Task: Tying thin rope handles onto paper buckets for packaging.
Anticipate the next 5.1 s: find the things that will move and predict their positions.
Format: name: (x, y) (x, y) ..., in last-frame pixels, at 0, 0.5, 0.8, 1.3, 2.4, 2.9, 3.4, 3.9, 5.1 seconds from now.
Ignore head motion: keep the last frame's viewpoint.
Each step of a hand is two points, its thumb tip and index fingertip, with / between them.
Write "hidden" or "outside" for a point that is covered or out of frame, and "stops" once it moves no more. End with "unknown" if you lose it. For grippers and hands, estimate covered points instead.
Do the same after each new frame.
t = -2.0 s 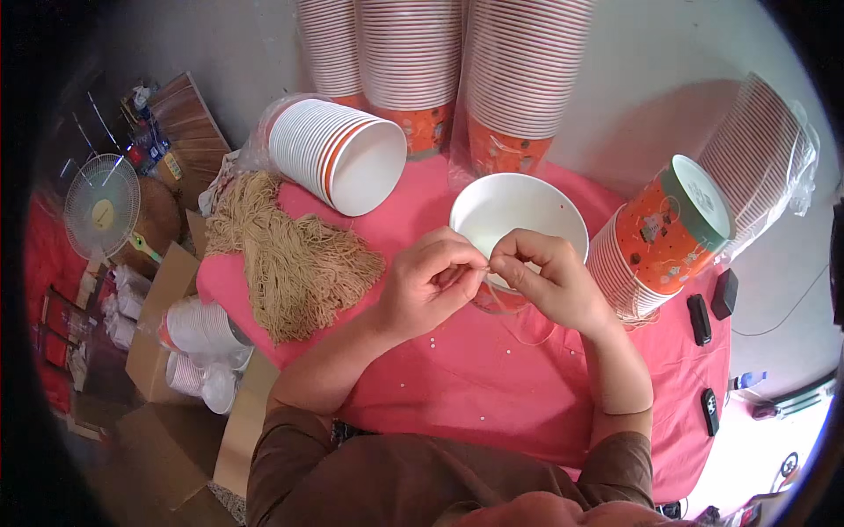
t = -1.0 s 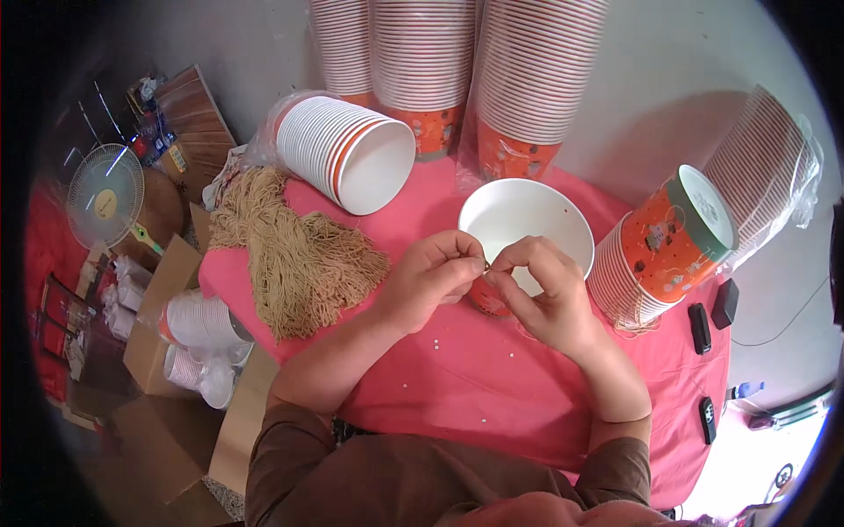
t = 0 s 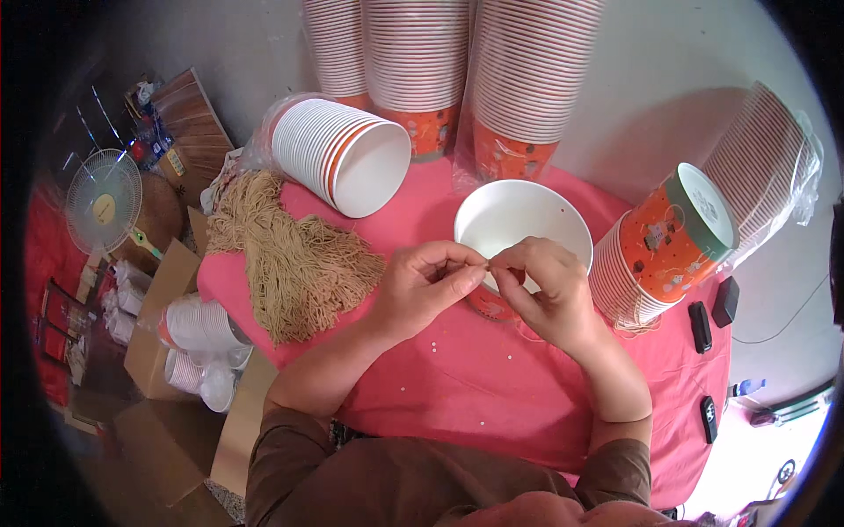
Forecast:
orange paper bucket: (520, 242) (520, 242) (520, 242) (520, 242) (520, 250) (520, 247) (516, 242) (500, 230) (476, 219)
thin tan rope: (491, 267) (496, 262) (499, 256) (493, 268) (557, 236) (555, 237) (556, 235) (551, 235) (553, 217)
left hand: (477, 272)/(484, 264) (469, 264)/(469, 263) (466, 272)/(468, 269) (481, 276)/(484, 263) (464, 272)/(471, 255) (471, 271)/(472, 260) (476, 266)/(471, 245) (491, 294)/(493, 267) (476, 277)/(489, 287)
right hand: (497, 278)/(502, 269) (509, 275)/(515, 266) (516, 262)/(519, 257) (509, 287)/(505, 267) (600, 222)/(610, 221) (602, 224)/(611, 221) (600, 234)/(608, 217) (586, 255)/(578, 240) (609, 196)/(603, 186)

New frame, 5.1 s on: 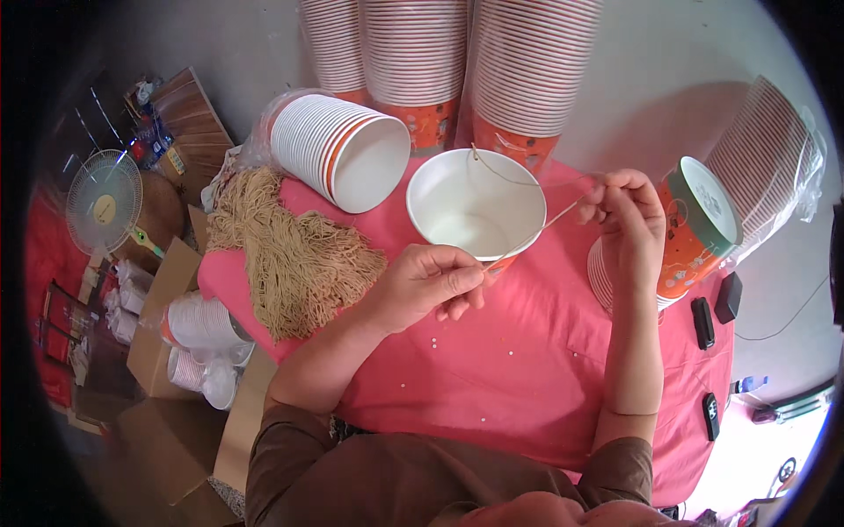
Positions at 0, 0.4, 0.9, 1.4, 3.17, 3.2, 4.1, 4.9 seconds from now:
orange paper bucket: (476, 213) (476, 213) (476, 213) (474, 216) (550, 208) (550, 209) (523, 222) (522, 230)
thin tan rope: (554, 211) (473, 239) (481, 233) (476, 225) (560, 233) (560, 233) (517, 222) (536, 219)
left hand: (476, 273)/(489, 283) (487, 295)/(493, 301) (486, 286)/(490, 288) (462, 260)/(458, 247) (474, 296)/(486, 284) (474, 297)/(486, 285) (478, 287)/(469, 276) (484, 273)/(481, 263)
right hand: (610, 190)/(604, 180) (518, 293)/(512, 243) (503, 288)/(502, 278) (524, 261)/(524, 254) (523, 297)/(525, 287) (523, 297)/(524, 287) (517, 305)/(506, 290) (503, 287)/(493, 267)

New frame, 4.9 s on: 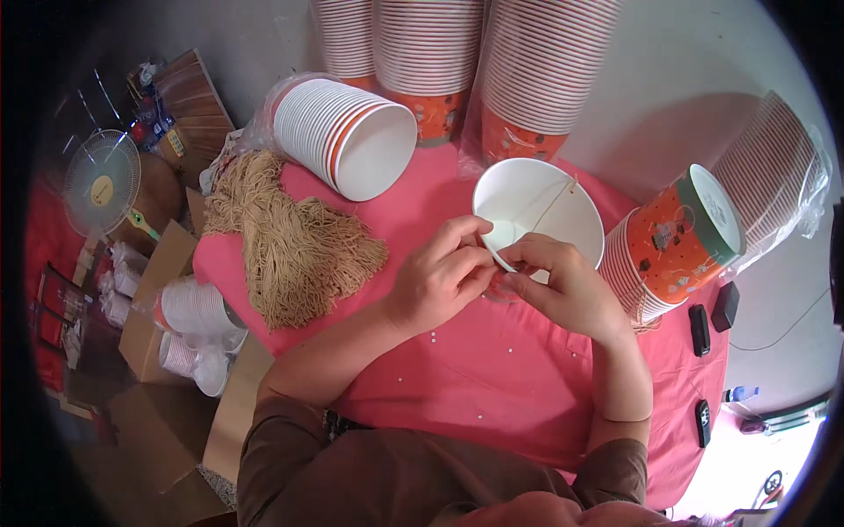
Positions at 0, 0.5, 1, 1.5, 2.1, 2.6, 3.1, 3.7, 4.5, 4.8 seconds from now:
thin tan rope: (545, 216) (519, 254) (540, 220) (513, 253) (515, 257) (501, 257) (505, 261) (539, 230) stops
left hand: (489, 268)/(487, 258) (445, 225)/(442, 220) (482, 252)/(490, 218) (479, 266)/(481, 258) (482, 260)/(482, 255) (482, 257)/(486, 258) (480, 266)/(487, 268) (480, 266)/(486, 269) (481, 268)/(484, 264) (486, 274)/(493, 271)
right hand: (508, 284)/(499, 262) (523, 275)/(526, 248) (496, 284)/(496, 259) (517, 259)/(526, 253) (520, 279)/(517, 266) (516, 266)/(519, 243) (512, 274)/(519, 264) (501, 282)/(507, 267) (508, 267)/(521, 265) (501, 270)/(515, 267)

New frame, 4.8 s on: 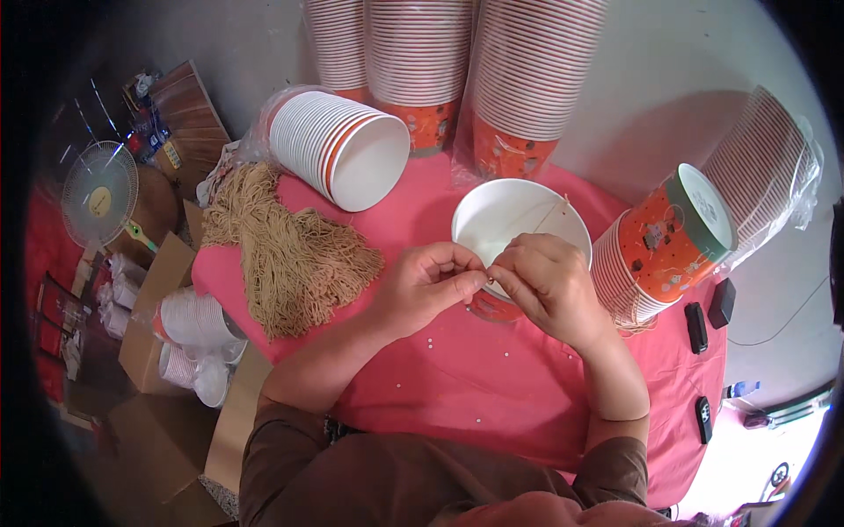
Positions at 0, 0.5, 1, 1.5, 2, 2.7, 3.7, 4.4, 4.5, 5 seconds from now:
thin tan rope: (534, 231) (534, 231) (536, 235) (536, 239) (532, 233) (536, 225) (532, 224) (499, 260) stops
left hand: (479, 279)/(486, 276) (479, 291)/(480, 278) (482, 288)/(479, 280) (480, 292)/(487, 285) (480, 292)/(481, 284) (462, 266)/(464, 267) (469, 270)/(475, 258) (475, 269)/(483, 260) (476, 269)/(482, 260) (474, 267)/(473, 257)
right hand: (493, 275)/(507, 271) (488, 277)/(505, 276) (486, 279)/(505, 286) (487, 290)/(502, 310) (491, 268)/(501, 280) (483, 284)/(486, 269) (497, 268)/(503, 260) (500, 269)/(506, 261) stops

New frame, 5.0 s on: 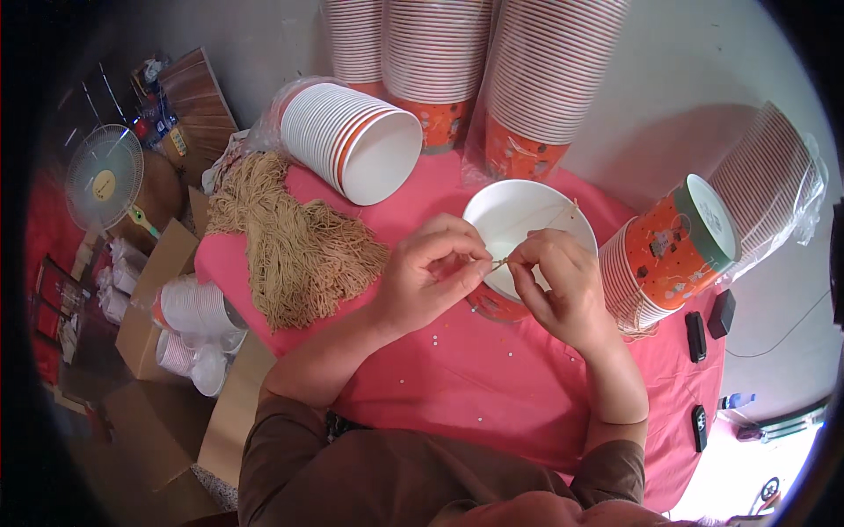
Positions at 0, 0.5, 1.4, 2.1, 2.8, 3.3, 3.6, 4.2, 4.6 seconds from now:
orange paper bucket: (525, 246) (525, 246) (526, 248) (531, 250) (535, 249) (520, 228) (501, 217) (612, 216) (726, 184)
thin tan rope: (508, 261) (509, 263) (532, 257) (561, 241) (572, 241) (590, 228) (528, 204) hidden hidden
left hand: (485, 266)/(484, 256) (486, 274)/(484, 262) (476, 269)/(473, 262) (480, 276)/(486, 265) (478, 279)/(485, 265) (461, 248)/(452, 226) (432, 198)/(430, 204) (456, 231)/(455, 210) (459, 236)/(460, 217)
right hand: (513, 270)/(524, 261) (511, 277)/(520, 261) (549, 265)/(557, 255) (603, 230)/(609, 224) (610, 229)/(620, 224) (620, 228)/(627, 222) (559, 267)/(568, 225) (702, 174)/(701, 176) (813, 177)/(803, 166)

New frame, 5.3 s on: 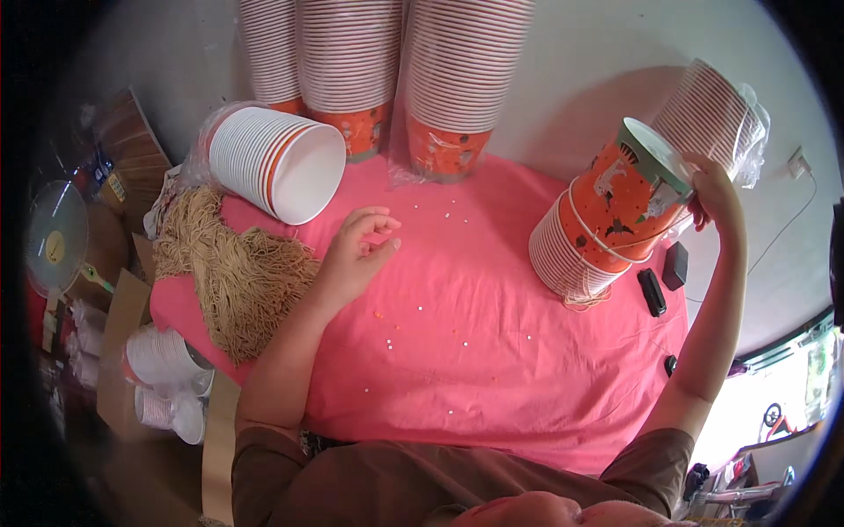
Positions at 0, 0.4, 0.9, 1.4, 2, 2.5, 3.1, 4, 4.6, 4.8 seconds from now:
orange paper bucket: (626, 194) (626, 200) (621, 202) (609, 207) stops
orange paper bucket: (307, 174) (307, 174) (307, 174) (301, 177) (364, 187) (426, 230) (445, 231) (447, 229) (466, 227) (464, 229)
thin tan rope: hidden hidden hidden hidden hidden hidden hidden (337, 248) (436, 283) (437, 280)
left hand: (397, 243)/(396, 226) (397, 244)/(396, 228) (392, 240)/(390, 227) (275, 193)/(262, 185) (321, 213)/(309, 203) (378, 224)/(363, 189) (314, 232)/(312, 228) (335, 254)/(333, 248) (424, 294)/(424, 288) (425, 292)/(424, 286)
right hand: (700, 177)/(682, 156) (689, 193)/(673, 167) (681, 190)/(667, 172) (584, 189)/(582, 163) (427, 275)/(418, 240) (451, 269)/(440, 254) (445, 281)/(447, 273) (440, 273)/(445, 267) (450, 286)/(441, 253) (456, 288)/(452, 252)

